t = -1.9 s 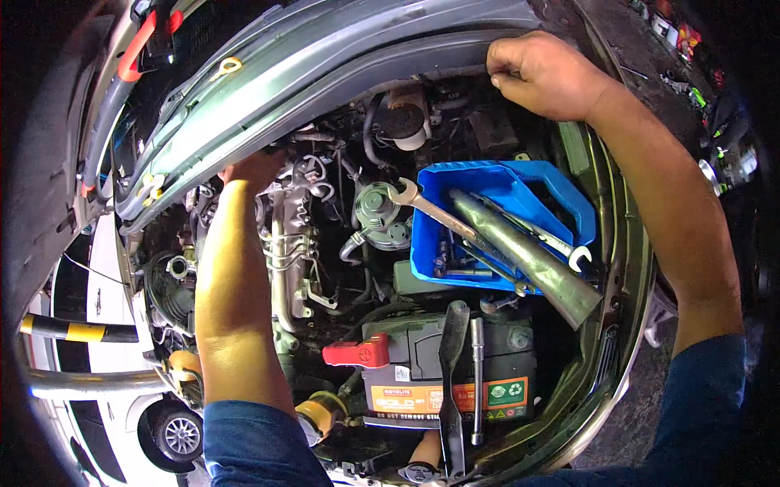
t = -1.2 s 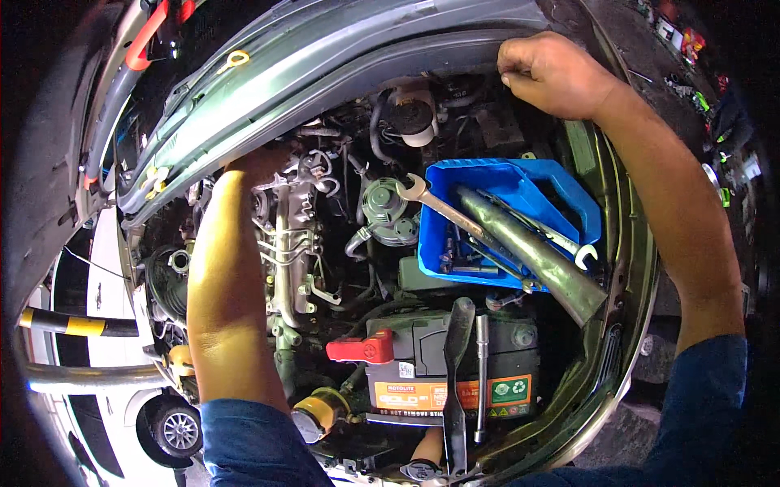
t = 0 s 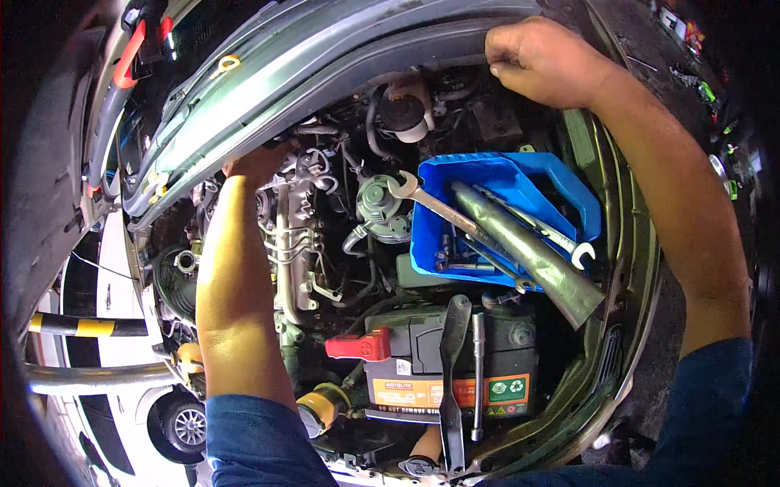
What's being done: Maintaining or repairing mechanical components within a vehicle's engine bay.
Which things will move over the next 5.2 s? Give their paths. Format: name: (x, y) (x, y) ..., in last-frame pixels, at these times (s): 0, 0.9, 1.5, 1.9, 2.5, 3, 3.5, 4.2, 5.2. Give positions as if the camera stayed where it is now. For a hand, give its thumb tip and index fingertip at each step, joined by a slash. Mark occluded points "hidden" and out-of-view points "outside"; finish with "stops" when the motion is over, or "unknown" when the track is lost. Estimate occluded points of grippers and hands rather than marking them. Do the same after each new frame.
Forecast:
right hand: (501, 69)/(502, 61) (501, 70)/(504, 61) (503, 74)/(504, 63) (504, 73)/(503, 63) (502, 68)/(505, 61) (507, 72)/(508, 63) (351, 166)/(351, 152) (292, 138)/(283, 126) (287, 141)/(278, 128)

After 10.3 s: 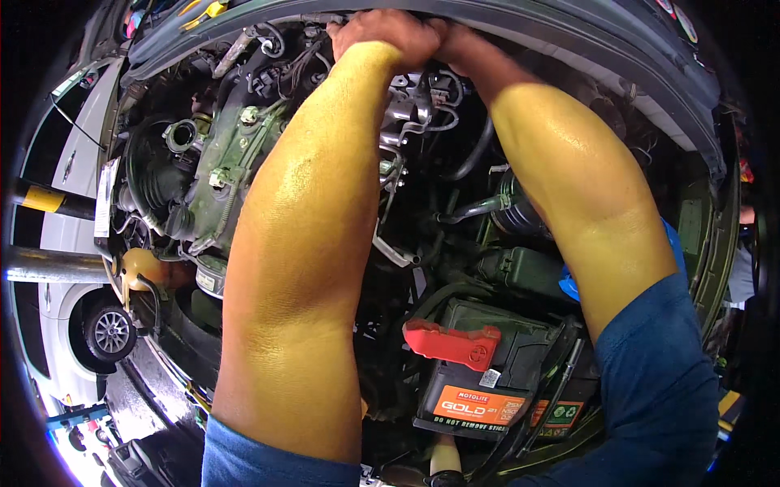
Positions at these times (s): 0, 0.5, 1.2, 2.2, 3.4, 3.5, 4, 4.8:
left hand: (447, 21)/(397, 13) (442, 21)/(403, 3) (442, 25)/(408, 5) (442, 28)/(405, 19) (425, 25)/outside (421, 23)/outside (476, 54)/(449, 45) (492, 40)/(477, 19)
right hand: (396, 35)/(392, 20) (396, 35)/(393, 20) (411, 45)/(406, 32) (403, 39)/(398, 26) (636, 258)/(628, 231) (628, 267)/(619, 233) (641, 239)/(639, 206) (648, 241)/(645, 205)

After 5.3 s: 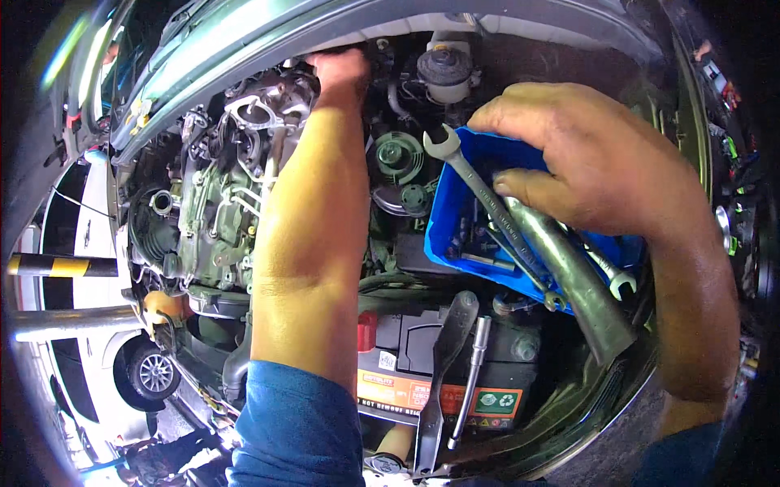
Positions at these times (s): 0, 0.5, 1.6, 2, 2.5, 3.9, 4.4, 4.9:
left hand: (372, 37)/(355, 17) (375, 32)/(353, 12) (372, 43)/(350, 22) (309, 148)/(296, 122) (278, 439)/(252, 426) (325, 447)/(315, 441) stops
right hand: (522, 184)/(495, 127) (523, 185)/(495, 117) (517, 180)/(495, 130) (510, 164)/(504, 132) (477, 177)/(477, 157) (321, 63)/(317, 36) (328, 67)/(327, 54) (318, 55)/(323, 49)

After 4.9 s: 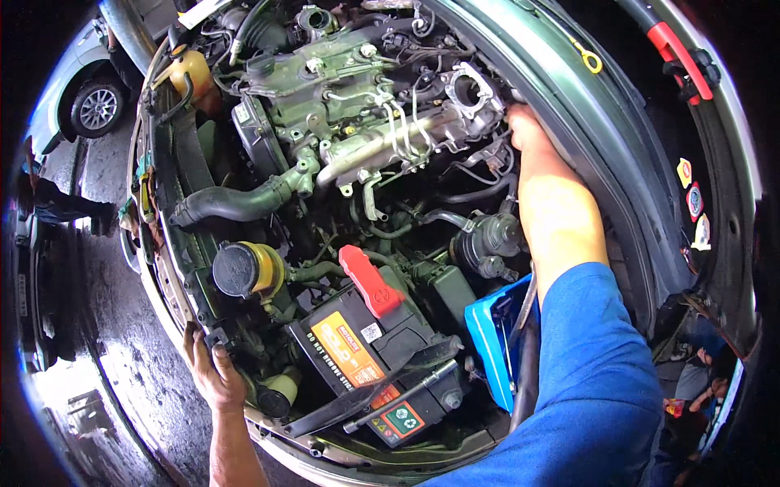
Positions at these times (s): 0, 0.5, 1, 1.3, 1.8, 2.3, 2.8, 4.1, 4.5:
right hand: (514, 105)/(517, 103) (509, 100)/(501, 99) stops

